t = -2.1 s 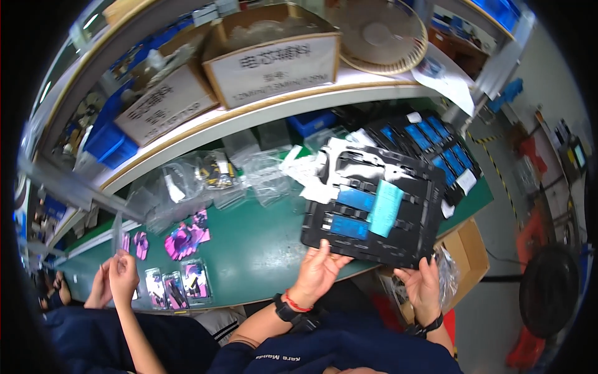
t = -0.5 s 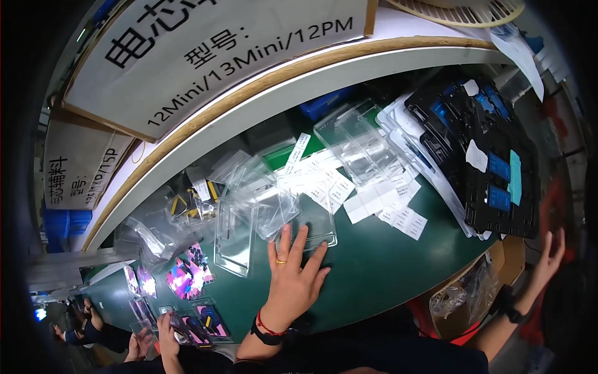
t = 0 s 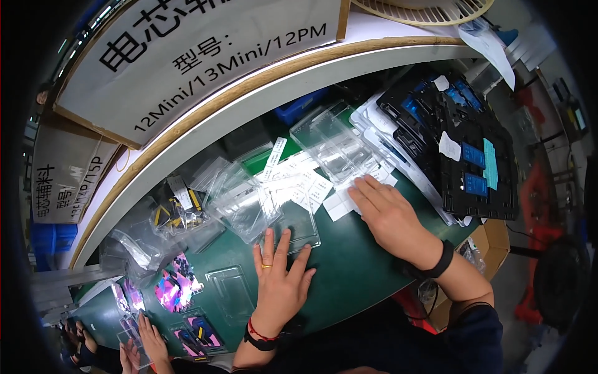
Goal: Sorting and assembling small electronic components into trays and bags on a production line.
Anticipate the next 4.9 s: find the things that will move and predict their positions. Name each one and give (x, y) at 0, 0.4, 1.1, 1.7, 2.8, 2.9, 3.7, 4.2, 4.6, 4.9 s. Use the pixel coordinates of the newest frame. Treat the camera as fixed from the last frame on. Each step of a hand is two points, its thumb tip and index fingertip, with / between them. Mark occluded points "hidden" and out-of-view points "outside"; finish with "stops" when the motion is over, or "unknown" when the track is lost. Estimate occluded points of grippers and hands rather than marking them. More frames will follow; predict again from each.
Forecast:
narrow white label sheet: (348, 199) (355, 207) (359, 221) (362, 222) (345, 204) (346, 204) (346, 205) (337, 194) stops
folded white label sheet: hidden (382, 188) (381, 192) (381, 192) (374, 211) (377, 211) (396, 233) (364, 227) (363, 231) (356, 228)
left hand: (310, 274)/(307, 250) (313, 275)/(310, 251) (318, 277)/(317, 256) (331, 250)/(339, 235) (314, 238)/(317, 230) (315, 237)/(318, 229) (318, 238)/(322, 230) (329, 247)/(336, 241) (333, 247)/(333, 239) (331, 241)/(329, 228)
right hand: (369, 216)/(358, 193) (365, 231)/(354, 213) (373, 245)/(366, 231) (389, 237)/(390, 215) (388, 219)/(380, 197) (391, 220)/(386, 203) (406, 231)/(408, 228) (390, 228)/(385, 213) (390, 226)/(387, 221) (386, 221)/(385, 221)

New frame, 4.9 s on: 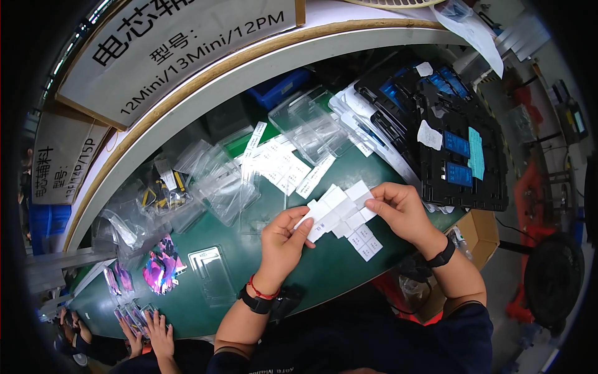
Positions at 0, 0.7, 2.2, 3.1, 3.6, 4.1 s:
folded white label sheet: (335, 209) (339, 206) (342, 209) (325, 207) (319, 207) (319, 207)
thin white label strip: (362, 146) (362, 146) (362, 146) (361, 147) (360, 164) (362, 169)
left hand: (310, 222)/(310, 210) (305, 225)/(302, 222) (313, 226)/(315, 220) (306, 222)/(284, 194) (314, 228)/(312, 216) (352, 251)/(358, 223)
right hand: (366, 204)/(365, 204) (363, 214)/(369, 184) (372, 207)/(372, 186) (352, 198)/(363, 161) (357, 224)/(369, 186) (361, 228)/(371, 191)

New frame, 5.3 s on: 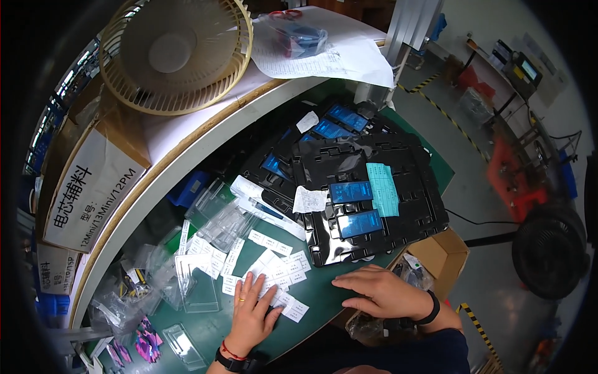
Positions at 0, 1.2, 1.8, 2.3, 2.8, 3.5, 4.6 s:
thin white label strip: (270, 242) (270, 242) (274, 233) (281, 224) (291, 215) (219, 339) (217, 337)
left hand: (280, 311)/(275, 290) (291, 317)/(285, 292) (296, 315)/(289, 289) (301, 308)/(294, 282) (267, 351)/(259, 339) (228, 359)/(211, 349) (212, 346)/(198, 329)
right hand: (346, 307)/(336, 284) (340, 302)/(331, 289) (291, 240)/(295, 235) (301, 228)/(300, 227) (314, 217)/(307, 212) (247, 329)/(238, 328) (215, 317)/(195, 294)

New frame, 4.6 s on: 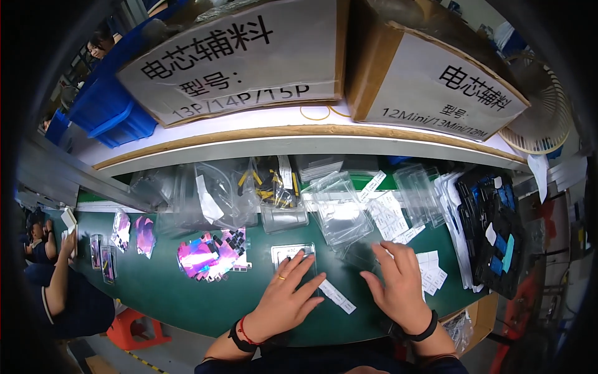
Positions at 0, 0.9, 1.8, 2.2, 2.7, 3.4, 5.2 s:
clear plastic blister lid: (364, 251) (369, 242) (343, 224) (336, 213) (337, 212) (337, 212) hidden
left hand: (319, 302)/(322, 277) (297, 288)/(297, 272) (297, 283)/(297, 269) (299, 288)/(299, 273) (302, 288)/(302, 273) (302, 290)/(301, 274) (306, 284)/(303, 269)
right hand: (365, 276)/(374, 246) (377, 263)/(377, 245) (353, 260)/(352, 249) (354, 249)/(353, 231) (344, 151)/(353, 129) (351, 134)/(351, 119) (290, 135)/(294, 120)

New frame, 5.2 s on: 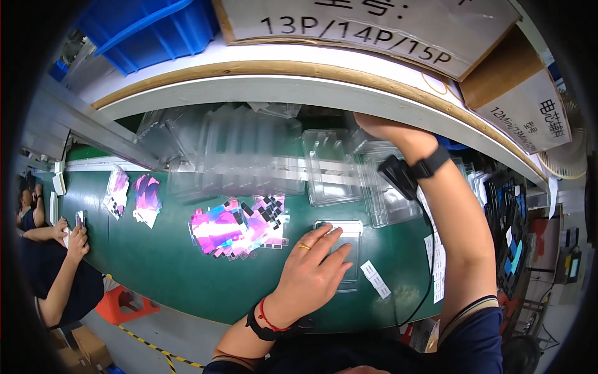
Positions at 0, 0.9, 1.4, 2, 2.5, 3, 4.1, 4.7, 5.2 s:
clear plastic blister tray: (332, 168) (328, 154) (335, 146) (357, 148) (338, 149) (342, 149) (332, 160) stops
stack of clear plastic blister trays: (388, 187) (388, 187) (388, 187) (388, 187) (388, 187) hidden (381, 179) (427, 177) (390, 192)
left hand: (346, 267)/(346, 250) (312, 233)/(308, 222) unknown
right hand: (345, 100)/(349, 86) (333, 201)/(320, 187) (349, 191)/(343, 170) (368, 172)/(368, 153) (352, 196)/(346, 179) (356, 193)/(353, 171) (364, 223)/(386, 195) (428, 207)/(432, 185) (378, 238)/(405, 197)

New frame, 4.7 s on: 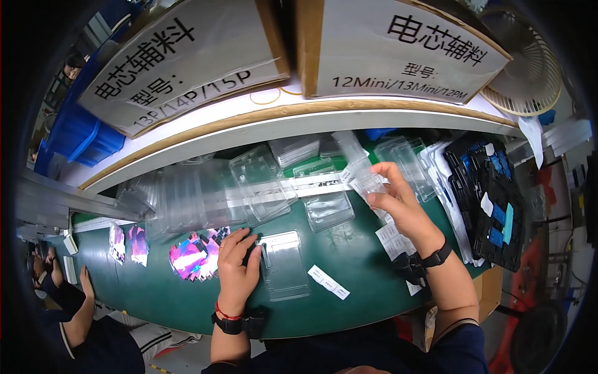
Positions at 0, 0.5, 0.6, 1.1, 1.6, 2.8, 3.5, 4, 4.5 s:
stack of clear plastic blister trays: (359, 170) (327, 195) stops
right hand: (366, 201)/(370, 176) (324, 242)/(343, 196) (329, 226)/(350, 180) (274, 164)/(294, 120) (284, 158)/(296, 112) unknown

